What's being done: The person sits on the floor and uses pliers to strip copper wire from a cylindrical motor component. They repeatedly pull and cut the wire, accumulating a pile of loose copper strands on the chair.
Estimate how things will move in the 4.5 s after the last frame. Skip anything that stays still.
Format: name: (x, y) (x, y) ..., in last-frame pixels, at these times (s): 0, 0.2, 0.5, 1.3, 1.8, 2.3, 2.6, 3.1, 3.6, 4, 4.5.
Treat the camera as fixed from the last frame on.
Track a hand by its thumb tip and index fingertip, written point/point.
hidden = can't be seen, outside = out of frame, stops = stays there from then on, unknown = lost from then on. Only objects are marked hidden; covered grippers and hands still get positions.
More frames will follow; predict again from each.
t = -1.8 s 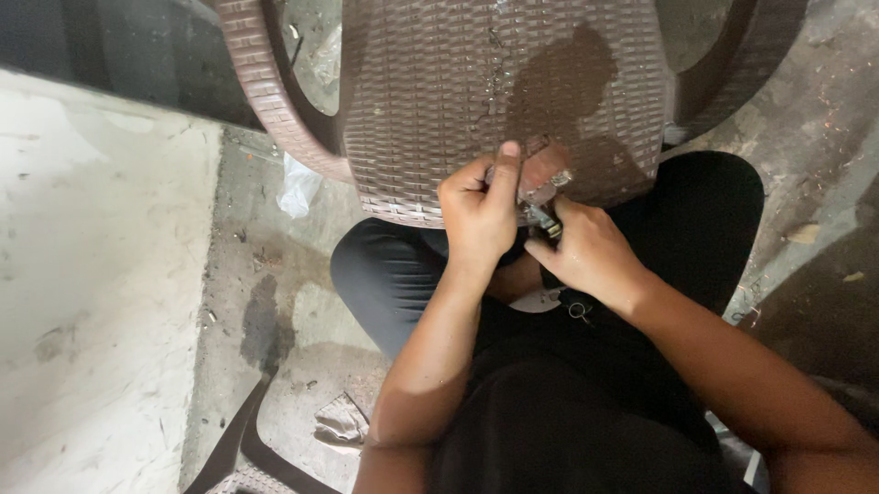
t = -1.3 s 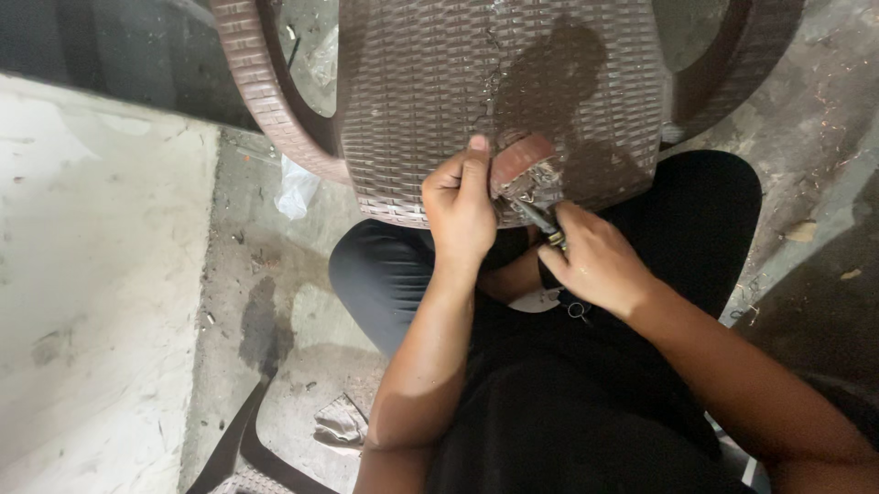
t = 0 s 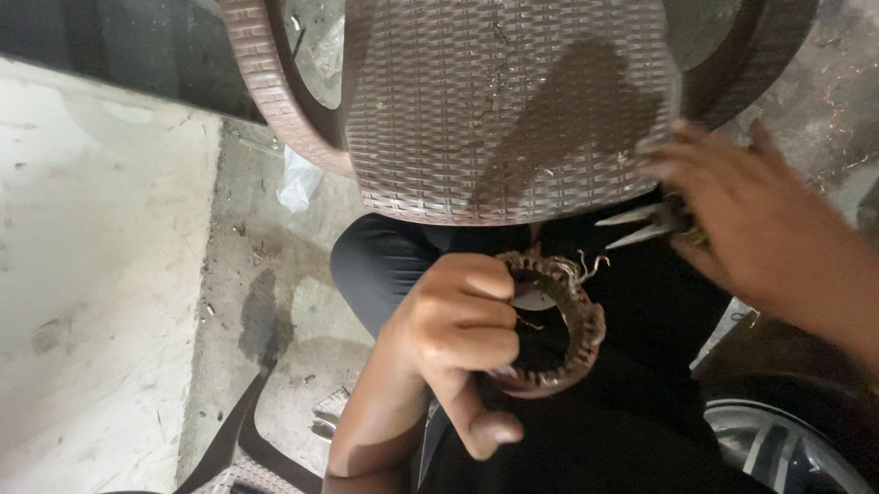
reddish ring-shaped motor stator with copper windings: (540, 325) (550, 341) (553, 338) (506, 240) (535, 248) (546, 247) (537, 228) (504, 184) (497, 181) (504, 204) (516, 192)
needle-nose pliers with black and yellow handles: (665, 218) (653, 258) (597, 271) (597, 301) (572, 297) (568, 292) (559, 271) (542, 241) (549, 240) (545, 252) (550, 240)
left hand: (509, 426)/(463, 353) (532, 450)/(472, 371) (545, 446)/(480, 368) (382, 222)/(460, 247) (436, 236)/(474, 257) (473, 232)/(481, 260) (479, 184)/(465, 244) (453, 151)/(465, 192) (444, 148)/(458, 179) (449, 177)/(457, 218) (451, 162)/(473, 195)
right hand: (670, 243)/(648, 160) (665, 244)/(646, 191) (631, 270)/(588, 211) (619, 337)/(557, 313) (577, 309)/(559, 284) (554, 306)/(537, 307) (539, 309)/(538, 297) (527, 270)/(532, 249) (537, 268)/(551, 243) (546, 265)/(528, 274) (529, 275)/(538, 263)

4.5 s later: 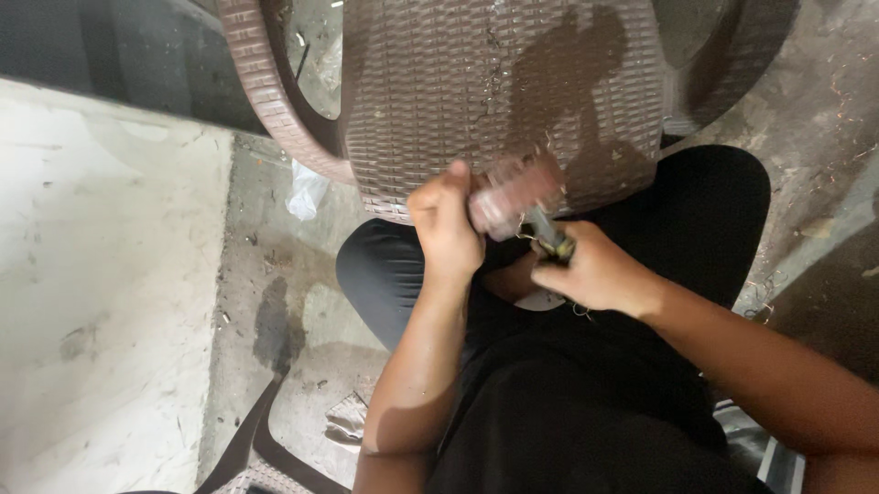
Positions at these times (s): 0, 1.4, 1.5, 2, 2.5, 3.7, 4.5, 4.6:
reddish ring-shaped motor stator with copper windings: (515, 193) (440, 156) (445, 157) (466, 154) (470, 150) (469, 146) (485, 149) (485, 147)
needle-nose pliers with black and yellow handles: (554, 240) (572, 259) (572, 266) (515, 260) (516, 259) (524, 264) (600, 342) (604, 336)
left hand: (450, 166)/(474, 198) (379, 152)/(404, 142) (384, 150)/(415, 134) (409, 139)/(437, 138) (411, 133)/(437, 133) (414, 132)/(441, 138) (434, 132)/(449, 161) (435, 130)/(450, 161)
right hand: (533, 276)/(542, 263) (583, 282)/(570, 252) (583, 283)/(575, 267) (520, 250)/(521, 244) (519, 247)/(522, 245) (536, 266)/(534, 260) (610, 371)/(603, 353) (610, 352)/(602, 335)

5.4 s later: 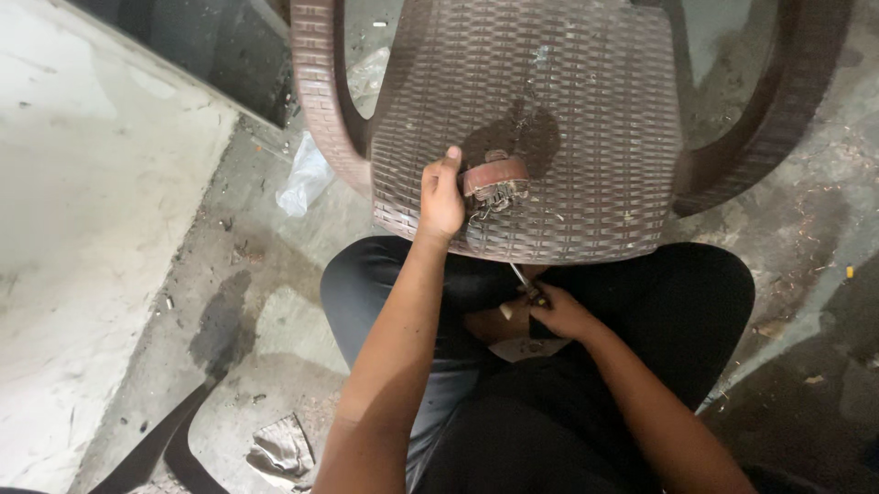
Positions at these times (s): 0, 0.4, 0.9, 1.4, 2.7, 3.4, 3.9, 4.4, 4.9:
reddish ring-shaped motor stator with copper windings: (494, 180) (494, 185) (497, 186) (503, 186) (520, 261) (559, 345) (525, 219) (519, 264) (523, 233)
needle-nose pliers with black and yellow handles: (532, 291) (520, 300) (502, 258) (509, 252) (582, 283) (563, 294) (588, 273) (572, 277) (571, 252)
left hand: (452, 149)/(462, 183) (453, 158)/(455, 192) (458, 163)/(458, 196) (477, 169)/(476, 195) (480, 341)/(462, 288) outside/(488, 370) (485, 171)/(466, 219) (538, 214)/(522, 238) (490, 200)/(481, 217)
right hand: (525, 308)/(519, 285) (517, 316)/(498, 289) (506, 275)/(485, 269) (499, 274)/(494, 269) (574, 307)/(553, 275) (570, 317)/(543, 293) (590, 300)/(567, 263) (545, 305)/(542, 281) (542, 260)/(543, 252)

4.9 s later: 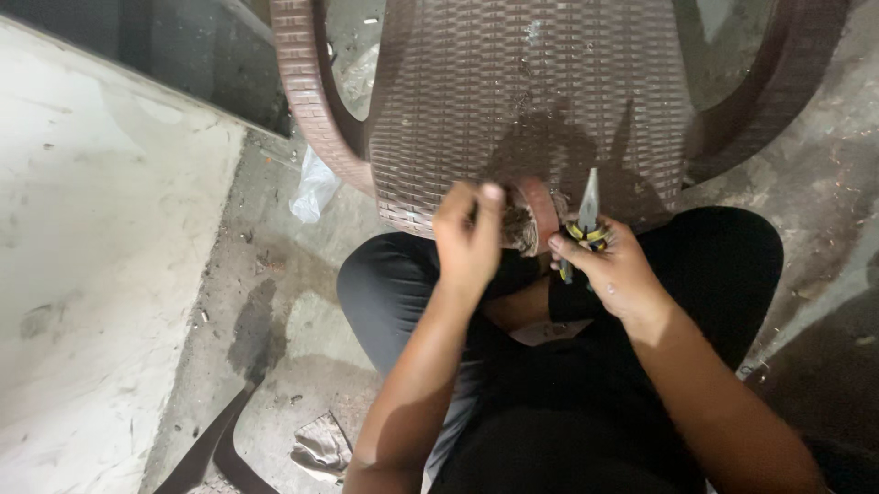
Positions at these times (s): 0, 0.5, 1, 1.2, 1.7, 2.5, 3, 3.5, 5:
reddish ring-shaped motor stator with copper windings: (534, 217) (527, 172) (531, 173) (532, 176) (534, 178) (534, 180) (528, 171) (533, 179) (532, 179)
needle-nose pliers with black and yellow handles: (586, 231) (549, 231) (561, 258) (549, 250) (535, 224) (541, 226) (544, 241) stops
left hand: (497, 187)/(490, 205) (501, 171)/(512, 173) (503, 148)/(514, 168) (503, 151)/(516, 169) (515, 164)/(501, 181) (519, 159)/(511, 184) (506, 146)/(515, 167) (511, 159)/(509, 181) (508, 158)/(508, 183)
right hand: (557, 242)/(558, 233) (533, 250)/(525, 217) (567, 271)/(542, 257) (558, 263)/(533, 256) (545, 225)/(519, 234) (527, 239)/(527, 248) (523, 253)/(538, 270) (543, 252)/(523, 265) (516, 257)/(521, 269)

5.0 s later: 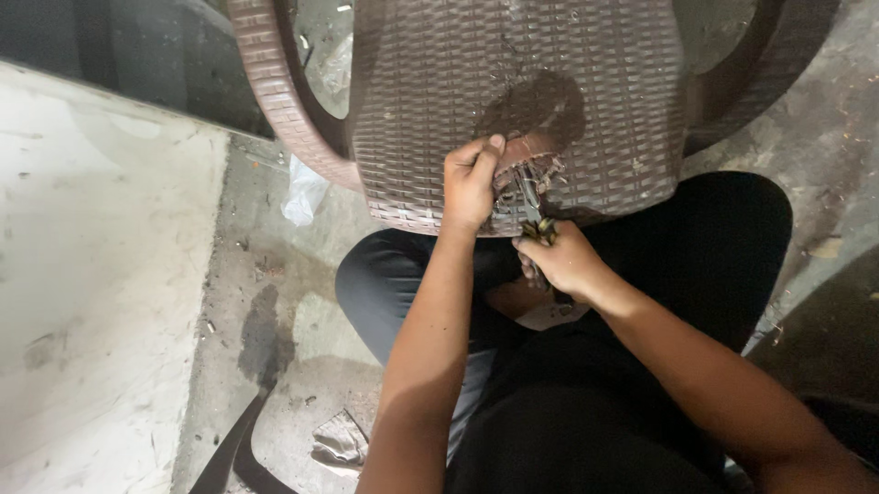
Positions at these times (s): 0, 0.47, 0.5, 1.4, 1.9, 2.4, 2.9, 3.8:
left hand: (499, 139)/(502, 166) (498, 146)/(504, 167) (497, 147)/(504, 167) (497, 151)/(491, 177) (484, 149)/(497, 167) (485, 155)/(481, 177) (480, 153)/(482, 175) (487, 154)/(492, 173)
right hand: (516, 241)/(522, 252) (523, 250)/(538, 243) (524, 250)/(539, 244) (523, 247)/(519, 252) (518, 262)/(533, 259) (524, 245)/(495, 244) (515, 253)/(519, 255) (516, 259)/(531, 247)

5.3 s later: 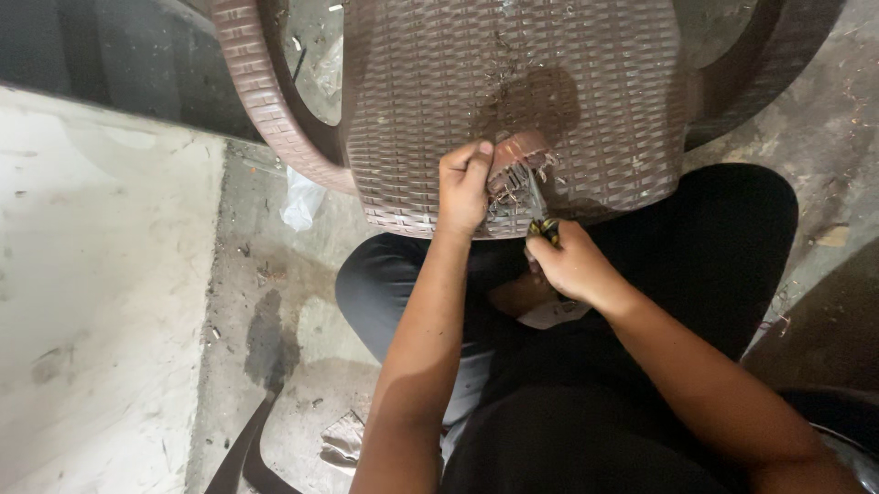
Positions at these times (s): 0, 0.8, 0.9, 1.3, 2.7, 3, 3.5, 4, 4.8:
reddish ring-shaped motor stator with copper windings: (518, 159) (520, 192) (519, 194) (532, 232) (562, 227) (539, 205) (530, 196) (530, 205) (528, 215)
needle-nose pliers with black and yellow handles: (543, 225) (649, 215) (642, 192) (606, 183) (588, 181) (568, 180) (565, 174) (573, 179) (559, 160)
left hand: (490, 145)/(496, 169) (496, 164)/(503, 157) (503, 167)/(507, 159) (547, 210)/(544, 192) (590, 163)/(587, 205) (535, 150)/(531, 179) (521, 147)/(503, 174) (525, 162)/(517, 186) (538, 160)/(531, 191)
right hand: (531, 239)/(534, 252) (660, 244)/(660, 205) (649, 219)/(652, 182) (641, 205)/(611, 155) (585, 212)/(580, 191) (572, 193)/(570, 171) (572, 184)/(564, 157) (576, 191)/(570, 156) (587, 167)/(562, 146)

